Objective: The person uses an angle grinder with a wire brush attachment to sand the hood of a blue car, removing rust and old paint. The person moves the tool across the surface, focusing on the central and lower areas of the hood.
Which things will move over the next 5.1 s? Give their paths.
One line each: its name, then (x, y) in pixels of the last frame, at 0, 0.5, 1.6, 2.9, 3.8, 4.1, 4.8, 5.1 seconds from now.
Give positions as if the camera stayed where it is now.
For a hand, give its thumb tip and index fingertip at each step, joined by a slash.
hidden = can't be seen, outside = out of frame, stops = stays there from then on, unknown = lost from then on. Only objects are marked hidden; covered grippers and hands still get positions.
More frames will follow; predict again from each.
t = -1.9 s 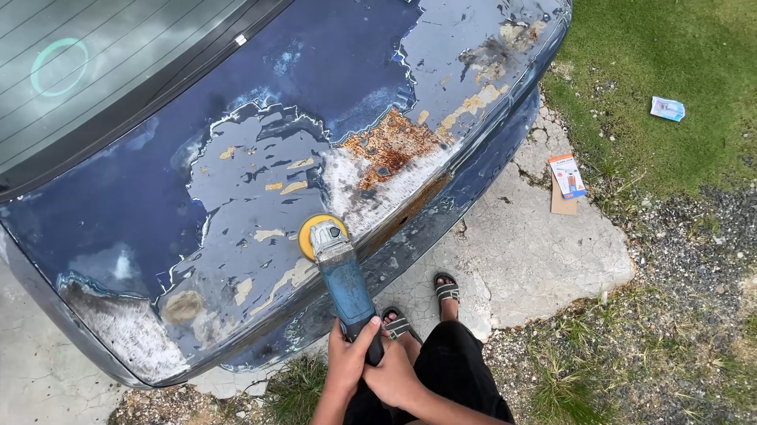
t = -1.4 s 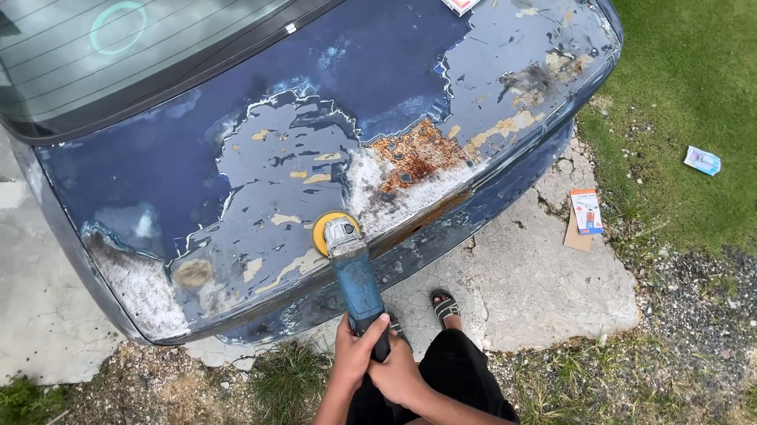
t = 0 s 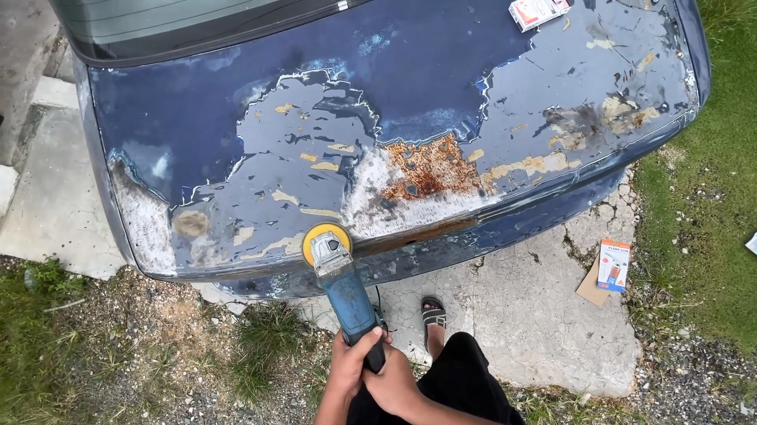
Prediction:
blue angle grinder with yellow disc: (349, 296) (356, 293) (343, 303) (341, 296) (457, 243) (484, 242) (430, 235) (418, 239)
left hand: (381, 329)/(377, 324) (385, 329)/(378, 323) (379, 338)/(372, 331) (357, 339)/(355, 326) (493, 261)/(479, 258) (525, 247)/(513, 245) (466, 238)/(458, 240) (453, 241)/(443, 242)
right hand: (360, 362)/(362, 359) (362, 362)/(365, 360) (356, 371)/(357, 367) (343, 365)/(346, 363) (467, 325)/(477, 325) (513, 320)/(511, 320) (460, 309)/(478, 308) (457, 312)/(470, 309)

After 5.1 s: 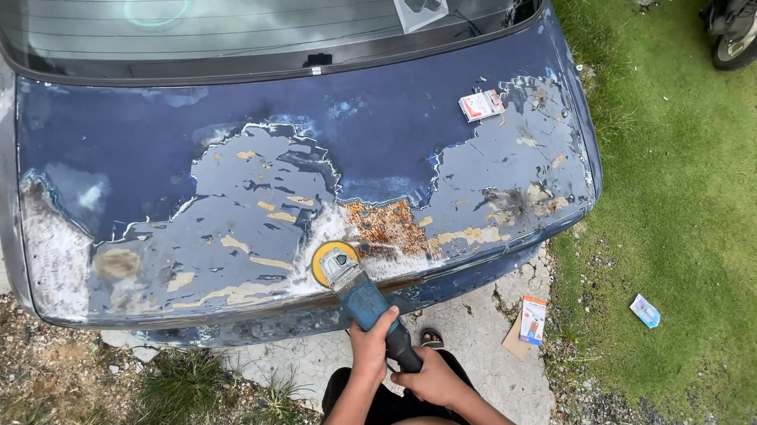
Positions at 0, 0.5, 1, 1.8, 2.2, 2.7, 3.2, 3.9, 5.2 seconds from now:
blue angle grinder with yellow disc: (363, 302) (413, 288) (433, 286) (429, 298) (429, 299) (424, 296) (425, 307) (423, 314) (430, 284)
left hand: (396, 308)/(386, 307) (443, 301)/(434, 301) (468, 296)/(451, 294) (462, 315)/(440, 309) (461, 313)/(442, 311) (462, 311)/(438, 308) (460, 321)/(441, 319) (457, 333)/(434, 326) (463, 303)/(443, 298)
right hand: (394, 378)/(407, 375) (428, 370)/(443, 373) (451, 365)/(462, 362) (437, 382)/(446, 385) (437, 381)/(441, 384) (438, 380)/(447, 382) (435, 391)/(447, 393) (421, 396)/(433, 404) (426, 372)/(437, 374)

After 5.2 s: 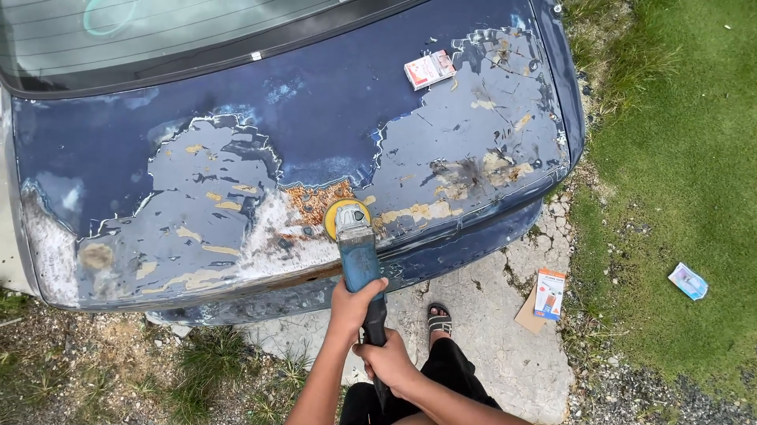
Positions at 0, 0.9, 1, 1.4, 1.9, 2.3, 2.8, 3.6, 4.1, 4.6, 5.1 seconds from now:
blue angle grinder with yellow disc: (360, 262) (358, 246) (364, 244) (359, 244) (367, 245) (363, 253) (339, 251) (325, 238) (325, 227) (331, 232) (332, 231)
left hand: (384, 281)/(373, 276) (383, 263)/(371, 259) (386, 263)/(373, 259) (388, 261)/(373, 257) (392, 261)/(378, 259) (391, 264)/(367, 261) (364, 269)/(343, 262) (345, 260)/(327, 246) (348, 246)/(331, 237) (355, 250)/(337, 243) (356, 249)/(338, 244)
right hand: (356, 348)/(366, 351) (355, 335)/(367, 338) (357, 332)/(369, 340) (360, 333)/(372, 339) (366, 334)/(375, 338) (367, 344)/(373, 345) (336, 346)/(341, 350) (303, 328)/(310, 336) (314, 320)/(320, 324) (321, 326)/(329, 331) (322, 324)/(332, 328)

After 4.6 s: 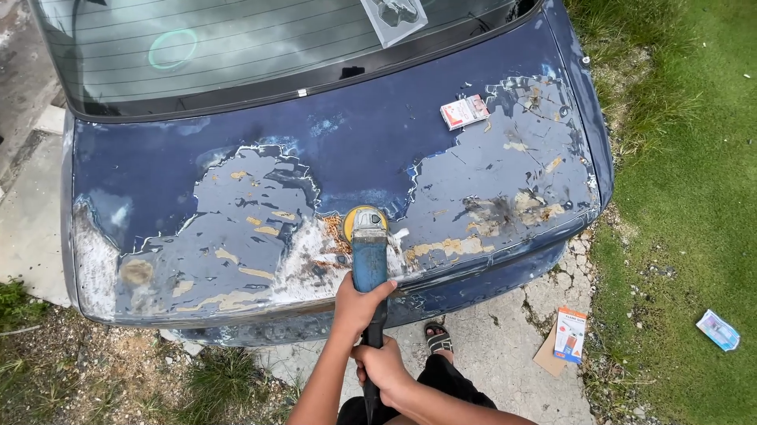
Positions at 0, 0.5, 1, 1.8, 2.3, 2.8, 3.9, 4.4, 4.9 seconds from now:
blue angle grinder with yellow disc: (369, 263) (370, 263) (372, 258) (371, 255) (373, 255) (378, 258) (383, 256) (386, 267) (386, 310)
left hand: (395, 283)/(373, 275) (396, 283)/(374, 276) (396, 275)/(374, 268) (397, 272)/(377, 266) (400, 276)/(381, 268) (404, 275)/(383, 270) (413, 269)/(392, 266) (417, 280)/(395, 277) (418, 330)/(397, 322)
right hand: (354, 357)/(363, 363) (355, 355)/(365, 360) (355, 348)/(365, 353) (355, 346)/(366, 351) (356, 348)/(367, 352) (365, 352)/(377, 357) (378, 348)/(393, 351) (380, 358)/(395, 362) (378, 405)/(392, 413)

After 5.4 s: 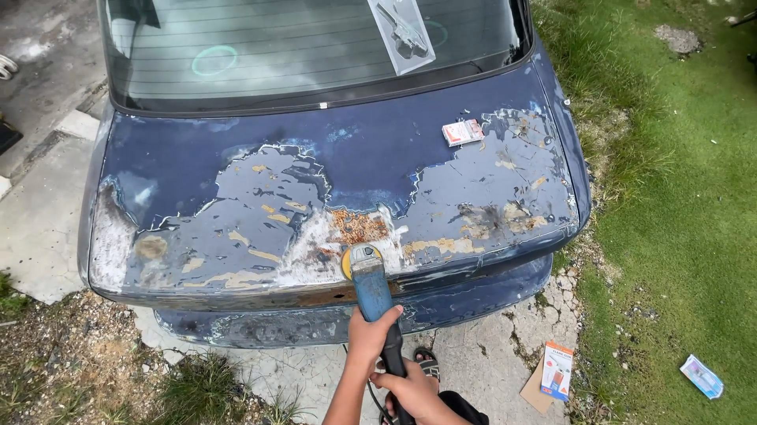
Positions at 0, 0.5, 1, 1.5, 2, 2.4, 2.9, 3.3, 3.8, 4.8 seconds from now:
blue angle grinder with yellow disc: (371, 294) (388, 263) (394, 256) (381, 246) (386, 248) (384, 253) (382, 257) (376, 250) (365, 249) (355, 252)
left hand: (400, 308)/(382, 305) (418, 273)/(403, 272) (411, 261)/(403, 263) (382, 247)/(382, 248) (386, 253)/(387, 253) (384, 255)/(384, 255) (379, 258)/(382, 256) (375, 259)/(375, 257) (363, 256)/(365, 256) (349, 252)/(352, 252)
right hand: (372, 373)/(379, 381) (414, 318)/(422, 299) (413, 318)/(433, 290) (395, 315)/(421, 292) (396, 319)/(423, 296) (390, 319)/(418, 301) (390, 326)/(416, 304) (379, 323)/(407, 301) (369, 321)/(396, 298) (363, 324)/(391, 301)

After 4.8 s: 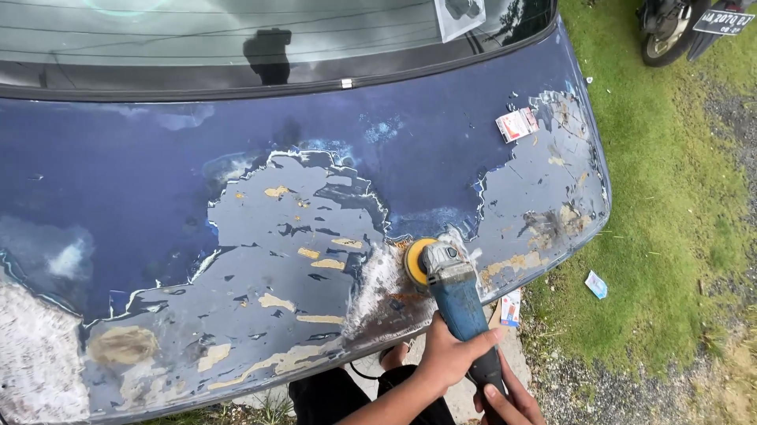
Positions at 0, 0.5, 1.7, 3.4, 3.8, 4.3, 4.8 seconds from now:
blue angle grinder with yellow disc: (458, 306) (450, 304) (449, 311) (431, 303) (428, 302) (432, 343) (496, 418)
left hand: (500, 335)/(476, 319) (488, 334)/(464, 313) (482, 332)/(459, 316) (465, 321)/(449, 307) (466, 327)/(444, 313) (478, 355)/(444, 340) (550, 416)/(504, 406)
right hand: (490, 391)/(499, 350) (486, 390)/(493, 350) (489, 383)/(497, 348) (467, 378)/(477, 340) (463, 387)/(470, 341) unknown

